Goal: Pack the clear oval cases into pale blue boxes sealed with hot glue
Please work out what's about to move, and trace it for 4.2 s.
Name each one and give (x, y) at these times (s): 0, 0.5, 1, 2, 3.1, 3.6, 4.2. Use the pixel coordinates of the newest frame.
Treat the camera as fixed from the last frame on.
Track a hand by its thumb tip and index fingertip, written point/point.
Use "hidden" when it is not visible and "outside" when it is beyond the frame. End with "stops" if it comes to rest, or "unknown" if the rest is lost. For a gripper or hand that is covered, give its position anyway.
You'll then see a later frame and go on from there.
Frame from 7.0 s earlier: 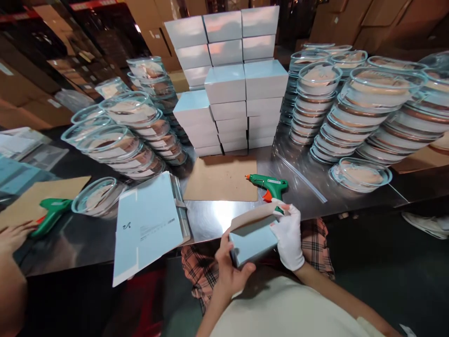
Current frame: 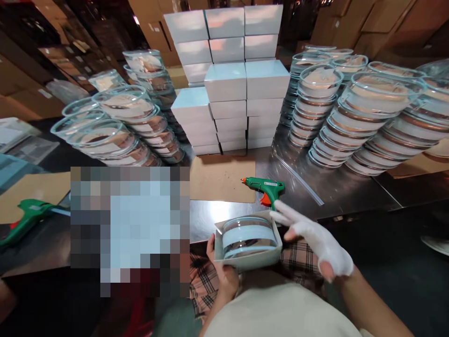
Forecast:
pale blue box: hidden hidden (253, 245) (250, 249) (242, 246) (241, 245) (248, 252)
green hot glue gun: (267, 189) (267, 189) (267, 189) (294, 228) (292, 201) (265, 188) (267, 189)

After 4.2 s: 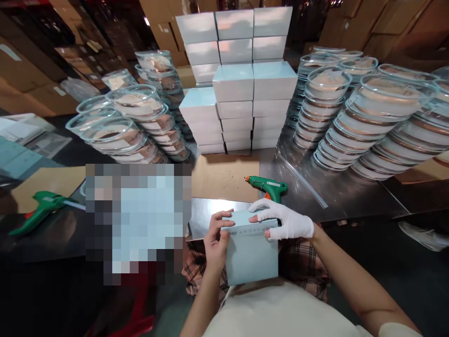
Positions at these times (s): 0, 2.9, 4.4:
pale blue box: (251, 249) (193, 87) (193, 87)
pale blue box: (145, 220) hidden (226, 254)
right hand: (264, 237)/(250, 222) (300, 216)/(295, 212) (270, 202)/(275, 203)

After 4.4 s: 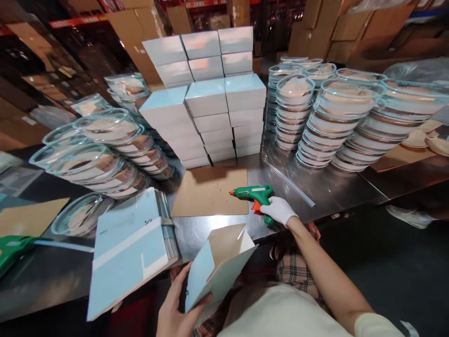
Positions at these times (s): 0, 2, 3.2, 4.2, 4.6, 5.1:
green hot glue gun: (257, 197) (251, 195) hidden (283, 232) (283, 225) (290, 227)
pale blue box: (217, 271) (244, 251) (244, 261) (245, 258) stops
right hand: (258, 208)/(263, 209) (263, 239)/(259, 232) unknown

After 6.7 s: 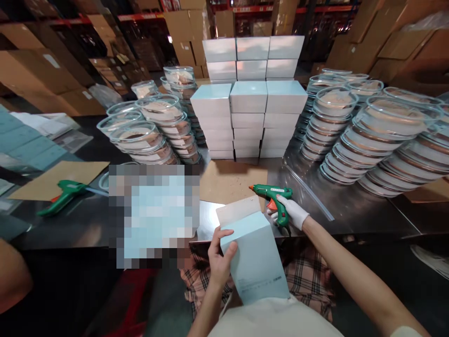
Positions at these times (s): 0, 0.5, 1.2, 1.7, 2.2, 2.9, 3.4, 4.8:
pale blue box: (256, 256) (263, 259) (263, 264) (250, 258) (243, 238) (235, 216) (235, 216) (248, 249)
translucent glue stick: (313, 198) (313, 198) (313, 198) (305, 187) (328, 197) (318, 212) (317, 205) (328, 207)
left hand: (234, 241)/(231, 236) (245, 244)/(236, 233) (238, 247)/(246, 241) (220, 233)/(225, 230) unknown
right hand: (275, 193)/(272, 206) (267, 219)/(260, 214) (279, 251)/(263, 235) (301, 205)/(302, 194) (340, 209)/(335, 203) (339, 224)/(330, 216) (324, 206)/(316, 206) (267, 212)/(263, 205)

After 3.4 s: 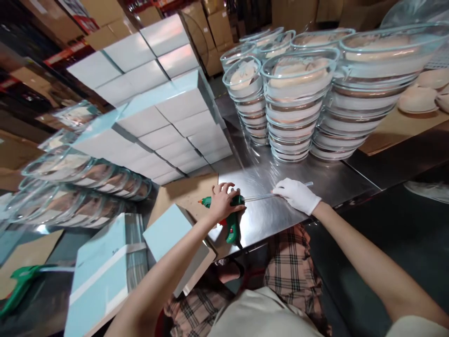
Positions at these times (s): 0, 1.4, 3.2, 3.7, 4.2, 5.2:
green hot glue gun: (228, 209) (216, 209) stops
pale blue box: (178, 245) (169, 296) hidden hidden (176, 244) (175, 251)
clear oval case: (298, 75) (298, 75) (301, 70) (292, 73) (215, 219) (187, 240)
left hand: (245, 205)/(240, 195) (146, 281)/(143, 259) unknown
right hand: (277, 193)/(272, 195) (162, 254)/(173, 238) (273, 49)/(298, 49) (264, 35)/(281, 44) (154, 312)/(132, 194) (179, 289)/(186, 232)

